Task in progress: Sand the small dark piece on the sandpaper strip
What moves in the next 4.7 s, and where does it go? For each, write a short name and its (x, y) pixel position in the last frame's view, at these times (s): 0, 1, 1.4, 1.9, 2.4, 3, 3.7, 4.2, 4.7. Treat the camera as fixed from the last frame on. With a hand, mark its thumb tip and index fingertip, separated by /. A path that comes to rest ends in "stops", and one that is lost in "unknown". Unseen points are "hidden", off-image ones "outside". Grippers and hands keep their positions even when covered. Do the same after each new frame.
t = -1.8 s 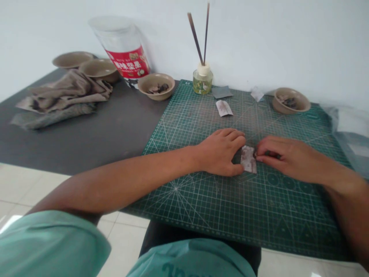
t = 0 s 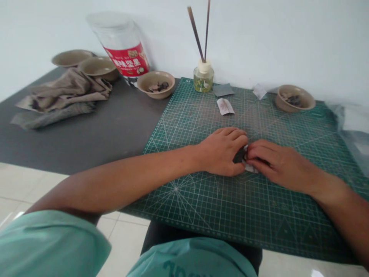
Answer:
small dark piece: (246, 156) (259, 154) (258, 156) (250, 162) (250, 144) (246, 153) (247, 154) (253, 163) (247, 153)
right hand: (252, 160)/(249, 163) (258, 158)/(259, 162) (256, 161)/(259, 164) (254, 161)/(255, 164) (254, 154)/(254, 157) (256, 157)/(251, 160) (255, 160)/(253, 163) (254, 165)/(254, 169) (254, 158)/(252, 160)

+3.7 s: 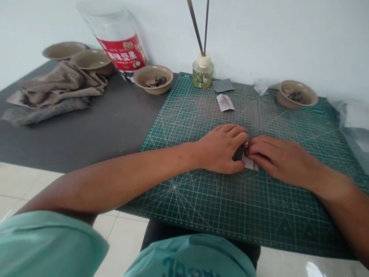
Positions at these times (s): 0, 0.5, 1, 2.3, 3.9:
small dark piece: (246, 151) (253, 160) (247, 150) (266, 118) (268, 129)
left hand: (243, 162)/(245, 145) (242, 163)/(244, 145) (243, 163)/(246, 146) (257, 125)/(266, 116) (276, 132)/(260, 134)
right hand: (255, 157)/(252, 160) (254, 163)/(253, 166) (254, 155)/(251, 158) (280, 115)/(265, 123) (273, 123)/(266, 132)

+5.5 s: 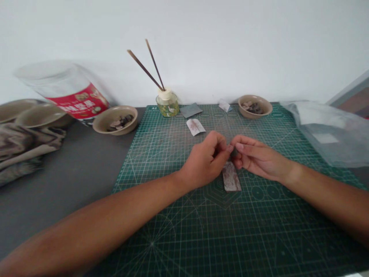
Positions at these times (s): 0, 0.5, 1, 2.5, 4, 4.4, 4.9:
small dark piece: (233, 152) (234, 152) (237, 148) (235, 146) (230, 165) (225, 164) (226, 166)
left hand: (229, 149)/(221, 152) (228, 149)/(228, 149) (231, 149)/(231, 150) (234, 152)/(236, 142) (228, 185)/(224, 165) (222, 183)/(222, 159) (219, 180)/(220, 160)
right hand: (236, 146)/(235, 151) (237, 146)/(235, 149) (238, 146)/(233, 142) (239, 147)/(230, 138) (228, 169)/(232, 166) (225, 170)/(224, 164) (231, 170)/(227, 173)

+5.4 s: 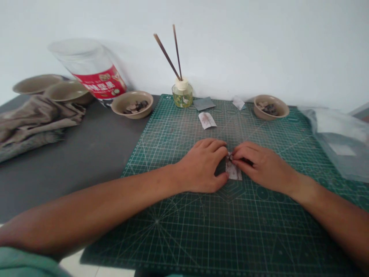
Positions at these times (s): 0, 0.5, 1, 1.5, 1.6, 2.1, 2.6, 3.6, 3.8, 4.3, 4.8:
small dark piece: (231, 158) (237, 165) (235, 175) (230, 163) (235, 155) (237, 172) (232, 163) (231, 171) (233, 160) (236, 163) (231, 169)
right hand: (237, 162)/(236, 166) (238, 171)/(239, 177) (238, 173)/(238, 180) (238, 166)/(234, 172) (239, 164)/(237, 169) (240, 171)/(240, 177) (236, 168)/(233, 172) (235, 173)/(232, 176) (237, 166)/(233, 168) (236, 167)/(235, 169) (237, 170)/(234, 174)

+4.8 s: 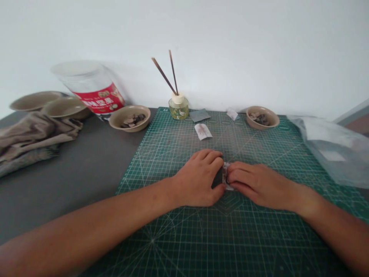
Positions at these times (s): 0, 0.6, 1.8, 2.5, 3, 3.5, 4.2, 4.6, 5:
small dark piece: (228, 179) (233, 171) (233, 177) (235, 168) (235, 173) (226, 174) (227, 176) (229, 175) (227, 178)
right hand: (234, 180)/(231, 184) (236, 178)/(236, 183) (234, 181)/(234, 186) (237, 176)/(237, 180) (235, 178)/(235, 181) (232, 176)/(229, 179) (234, 177)/(230, 181) (235, 176)/(233, 180) (233, 181)/(232, 184)

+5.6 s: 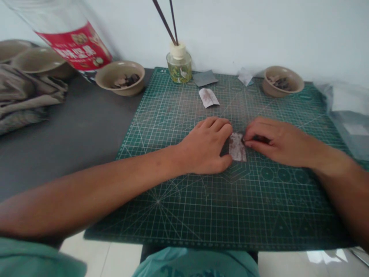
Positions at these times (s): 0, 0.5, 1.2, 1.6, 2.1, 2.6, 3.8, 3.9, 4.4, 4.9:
small dark piece: (243, 140) (238, 149) (241, 137) (237, 137) (245, 147) (243, 141) (240, 148) (237, 157) (235, 138) (243, 144)
right hand: (243, 147)/(243, 150) (242, 151)/(242, 155) (243, 144)/(243, 147) (239, 145)/(239, 147) (247, 150)/(248, 152) (246, 146)/(245, 150) (242, 155)/(240, 158) (240, 156)/(239, 161) (242, 147)/(243, 148) (244, 150)/(248, 153)

